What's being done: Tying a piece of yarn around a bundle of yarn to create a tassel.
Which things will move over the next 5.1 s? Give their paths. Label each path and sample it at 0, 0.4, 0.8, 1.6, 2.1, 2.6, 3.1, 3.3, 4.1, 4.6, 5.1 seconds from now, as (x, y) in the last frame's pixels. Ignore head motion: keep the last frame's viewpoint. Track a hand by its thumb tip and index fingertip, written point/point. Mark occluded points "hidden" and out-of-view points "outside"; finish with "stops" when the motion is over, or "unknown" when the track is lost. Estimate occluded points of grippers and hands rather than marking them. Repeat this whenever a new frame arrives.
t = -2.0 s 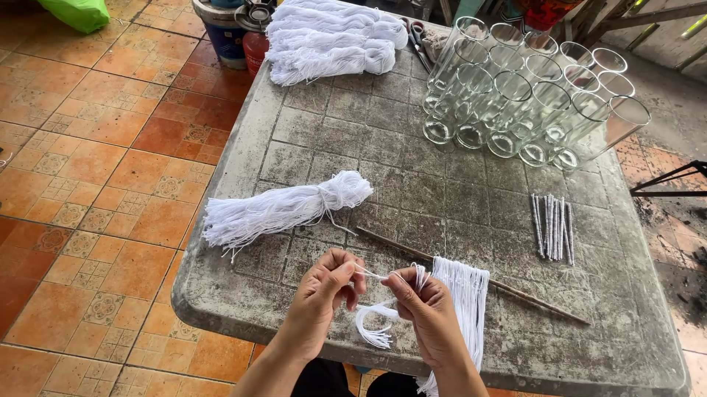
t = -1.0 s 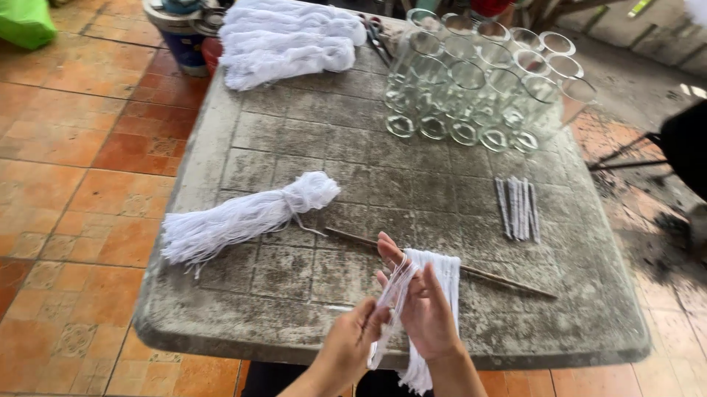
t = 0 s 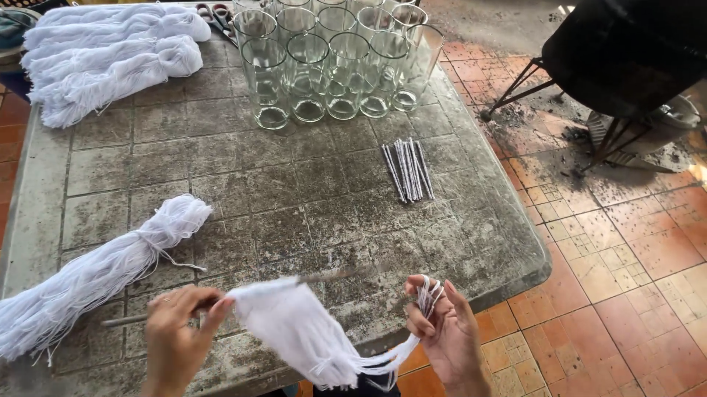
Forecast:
wooden stick with hanging white yarn: (276, 296) (247, 314) (256, 319) (280, 309) (327, 300) (322, 279) (338, 250) (336, 241) (332, 245) stops
small bunch of white yarn loops: (411, 340) (404, 312) (406, 320) (396, 310) (349, 303) (377, 302) hidden hidden hidden hidden hidden
tied white yarn bundle: (105, 276) (105, 276) (105, 276) (105, 276) (105, 276) (105, 276) (105, 276) (105, 276) (92, 297) (66, 298) (83, 295)
left hand: (230, 307)/(222, 298) (200, 322)/(180, 322) (208, 323)/(188, 322) (235, 325)/(231, 318) (290, 306)/(282, 300) (281, 291)/(275, 279) (308, 247)/(309, 243) (303, 238)/(310, 228) (145, 282)/(124, 251) (127, 293)/(122, 272) (131, 295)/(135, 272)
right hand: (446, 284)/(410, 281) (430, 281)/(392, 277) (418, 288)/(386, 292) (417, 278)/(358, 278) (347, 314)/(341, 302) (363, 316)/(371, 294) (311, 365)/(328, 389) (354, 382)/(358, 394) (194, 285)/(201, 270) (183, 264)/(185, 261) unknown

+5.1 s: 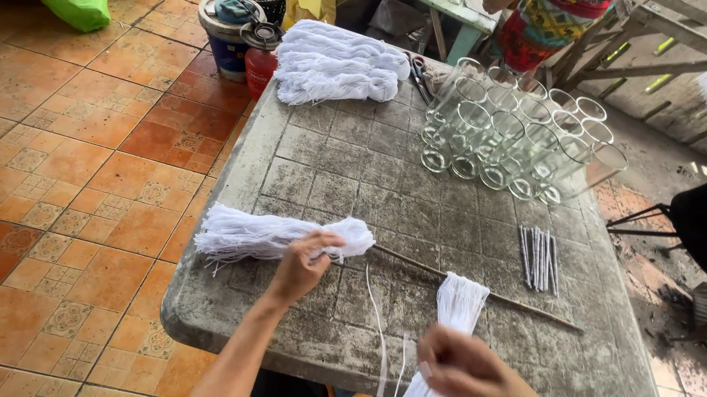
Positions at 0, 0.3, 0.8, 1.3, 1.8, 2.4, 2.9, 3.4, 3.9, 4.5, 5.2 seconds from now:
single white yarn strand: hidden (420, 301) (365, 304) (382, 309) (360, 328) (350, 327) (351, 331) (349, 313) (365, 307) (368, 308) (397, 324)
left hand: (330, 256)/(344, 241) (398, 298)/(414, 281) (291, 287)/(289, 281) (314, 310)/(308, 299) (300, 305)/(295, 300) (328, 322)/(325, 314) (312, 282)/(309, 278) (331, 293)/(326, 294) (358, 313)/(356, 308) (360, 311)/(366, 317) (375, 336)/(387, 337)

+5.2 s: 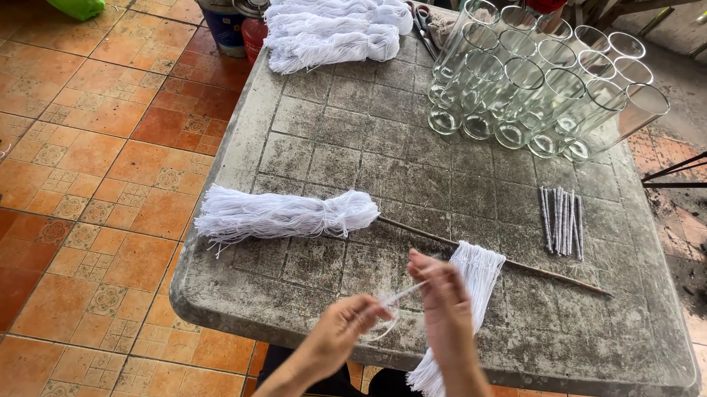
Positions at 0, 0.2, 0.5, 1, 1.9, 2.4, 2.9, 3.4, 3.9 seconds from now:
single white yarn strand: (398, 296) (396, 286) (389, 300) (357, 307) (403, 291) (404, 289) (398, 295) (394, 312) (392, 290)
left hand: (374, 309)/(389, 309) (333, 287)/(342, 287) (366, 293)/(363, 288) (380, 307)/(386, 306) (395, 287)/(391, 285) (395, 291)/(396, 286) (379, 276)/(385, 283) (386, 282)/(386, 291) (386, 285)/(383, 277)
right hand: (426, 280)/(422, 281) (488, 270)/(486, 277) (379, 305)/(384, 276) (390, 315)/(386, 311) (405, 299)/(402, 293) (412, 283)/(410, 290) (403, 291)/(403, 298) (402, 296)/(386, 275) (403, 278)/(387, 271)

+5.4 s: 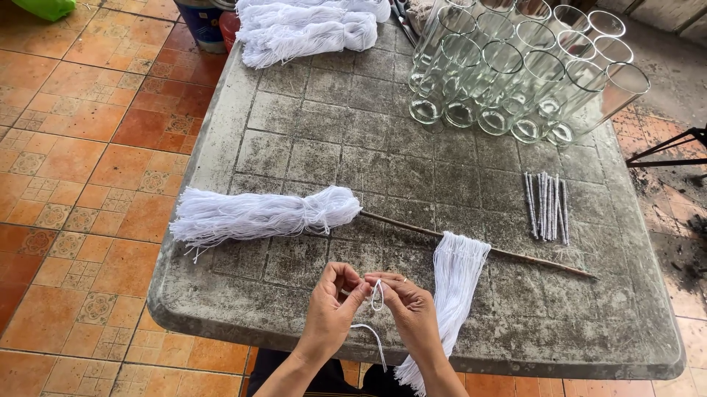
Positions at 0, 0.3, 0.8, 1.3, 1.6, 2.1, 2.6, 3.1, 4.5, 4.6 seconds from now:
single white yarn strand: (376, 299) (377, 299) (370, 301) (365, 289) (374, 291) (379, 287) (367, 290) (367, 298) (336, 260) (324, 261)
left hand: (368, 285)/(359, 282) (372, 290)/(361, 277) (363, 293)/(349, 290) (365, 288)/(371, 280) (373, 295)/(375, 288) (367, 291)/(375, 293) (362, 293)/(366, 301) (332, 270)/(337, 285) (320, 248)/(324, 237) (306, 230)/(315, 224)
right hand: (378, 285)/(365, 282) (379, 286)/(365, 278) (379, 286)/(365, 290) (370, 297)/(370, 272) (381, 281)/(367, 278) (399, 271)/(396, 278) (372, 292)/(366, 274) (385, 293)/(404, 317) (349, 230)/(351, 219) (341, 226)/(343, 217)

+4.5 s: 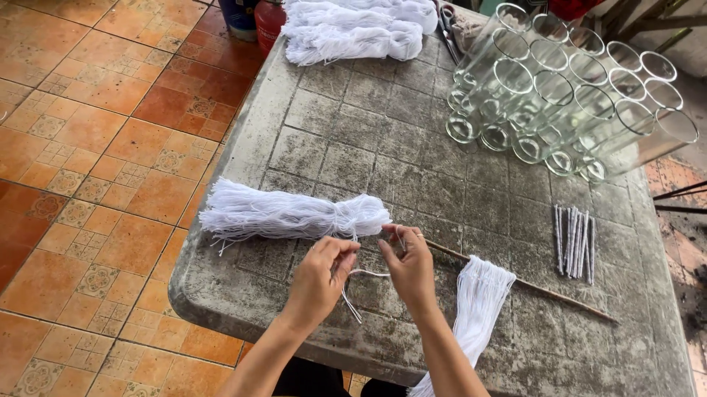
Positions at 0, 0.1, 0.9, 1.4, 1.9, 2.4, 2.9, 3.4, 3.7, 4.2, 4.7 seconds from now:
single white yarn strand: (365, 272) (352, 271) (354, 268) (354, 269) (363, 272) (351, 276) (408, 328) (434, 339) (440, 331) (433, 312) (433, 312)
single white yarn strand: hidden hidden hidden hidden hidden hidden (389, 296) (419, 296) (391, 296) (361, 297) (368, 311)
left hand: (355, 260)/(359, 249) (342, 239)/(351, 234) (337, 236)/(343, 221) (337, 236)/(344, 223) (336, 232)/(340, 218) (339, 236)/(343, 221) (337, 232)/(343, 217) (376, 295)/(389, 279) (317, 293)/(313, 277) (328, 301)/(322, 298) (358, 304)/(355, 289)
right hand: (382, 244)/(384, 232) (373, 238)/(376, 230) (375, 241)/(379, 228) (375, 226)/(380, 225) (390, 256)/(392, 262) (359, 242)/(368, 239) (502, 366)/(500, 395) (478, 294)/(485, 283) (508, 289)/(506, 290) (379, 307)/(370, 287) (364, 320)/(360, 315)

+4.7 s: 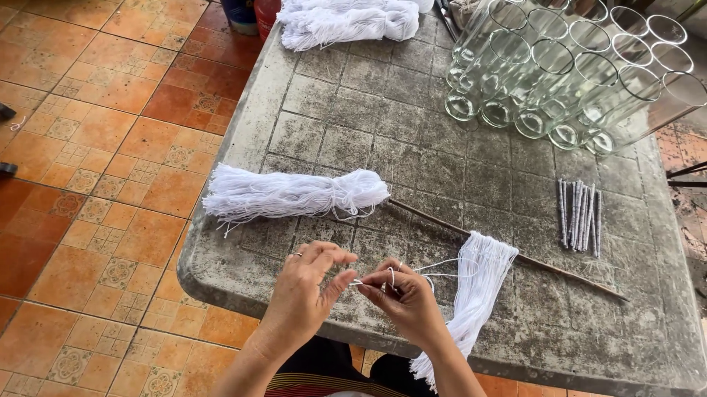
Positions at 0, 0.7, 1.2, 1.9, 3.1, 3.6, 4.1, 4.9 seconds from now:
single white yarn strand: (429, 281) (428, 295) (411, 275) (422, 273) (400, 316) (399, 314) (398, 312) (412, 311)
single white yarn strand: (365, 282) (399, 268) (382, 265) (390, 282) (411, 279) (411, 275) (397, 280) (394, 289)
left hand: (352, 274)/(350, 261) (368, 291)/(378, 302) (373, 282)/(375, 269) (391, 301)/(393, 298) (401, 282)/(403, 275) (406, 282)/(402, 279) (387, 271)/(381, 266) (389, 285)/(390, 278)
right hand: (361, 290)/(357, 287) (434, 253)/(437, 258) (382, 287)/(384, 269) (391, 279)/(385, 271) (411, 285)/(411, 286) (415, 276)/(415, 284) (410, 286)/(406, 290) (418, 287)/(400, 280)

